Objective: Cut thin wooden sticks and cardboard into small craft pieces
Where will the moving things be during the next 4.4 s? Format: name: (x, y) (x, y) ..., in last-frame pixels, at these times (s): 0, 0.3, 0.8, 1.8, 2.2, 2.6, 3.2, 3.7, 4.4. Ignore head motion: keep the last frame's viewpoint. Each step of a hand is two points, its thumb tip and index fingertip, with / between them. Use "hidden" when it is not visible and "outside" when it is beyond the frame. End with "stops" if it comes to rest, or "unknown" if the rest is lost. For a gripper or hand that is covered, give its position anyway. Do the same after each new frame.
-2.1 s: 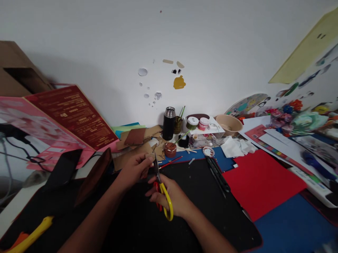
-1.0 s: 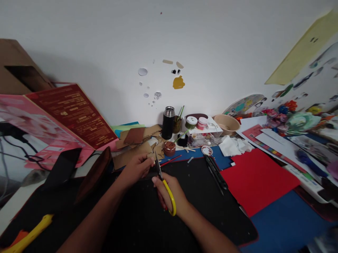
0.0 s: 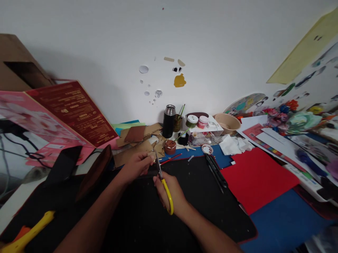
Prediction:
scissors with yellow and red handles: (163, 181) (162, 181) (163, 181) (160, 173) (160, 175) (160, 176) (158, 177) (159, 177) (161, 177)
right hand: (152, 177)/(154, 185) (151, 178)/(154, 185) (151, 179)/(154, 185) (148, 169)/(152, 178) (149, 174)/(151, 180) (151, 177)/(149, 179) (149, 177)/(147, 179) (149, 174)/(152, 183) (150, 175)/(153, 182)

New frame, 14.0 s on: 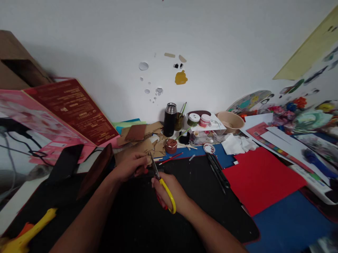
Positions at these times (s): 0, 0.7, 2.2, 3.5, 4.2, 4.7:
small brown cardboard piece: (149, 159) (153, 155) (152, 157) (152, 157) (156, 154) (155, 154)
left hand: (152, 159)/(145, 167) (157, 155)/(153, 165) (157, 157)/(150, 167) (156, 158)/(150, 166) (160, 155)/(154, 165) (158, 155)/(152, 165)
right hand: (150, 179)/(152, 188) (153, 177)/(153, 182) (153, 176)/(153, 184) (152, 176)/(153, 184) (154, 175)/(153, 179) (155, 180)/(151, 177)

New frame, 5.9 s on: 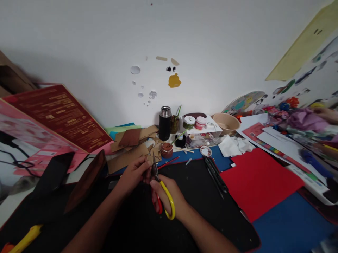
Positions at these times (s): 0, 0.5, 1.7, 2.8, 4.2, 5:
left hand: (155, 161)/(150, 171) (155, 162)/(151, 170) (149, 163)/(143, 172) (151, 162)/(147, 173) stops
right hand: (151, 180)/(150, 189) (151, 179)/(151, 188) (148, 184)/(151, 192) (145, 192)/(145, 185) (149, 182)/(150, 192) (147, 184)/(149, 193)

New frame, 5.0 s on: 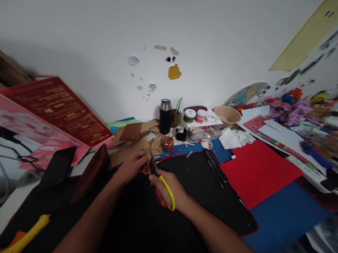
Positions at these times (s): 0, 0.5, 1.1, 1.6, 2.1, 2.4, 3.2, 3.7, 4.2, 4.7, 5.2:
left hand: (154, 156)/(149, 166) (150, 158)/(144, 166) (155, 152)/(153, 161) (153, 153)/(148, 163) (153, 156)/(148, 165) (151, 157)/(146, 165) (153, 156)/(146, 165) (149, 159)/(142, 166) (152, 156)/(148, 164) stops
right hand: (149, 175)/(151, 184) (148, 179)/(150, 186) (150, 174)/(153, 182) (146, 183)/(147, 180) (146, 182)/(147, 182) (146, 180)/(148, 184) (146, 180)/(151, 186) (146, 182)/(151, 189) (146, 178)/(151, 186) (147, 179)/(149, 182) (145, 186)/(146, 178)

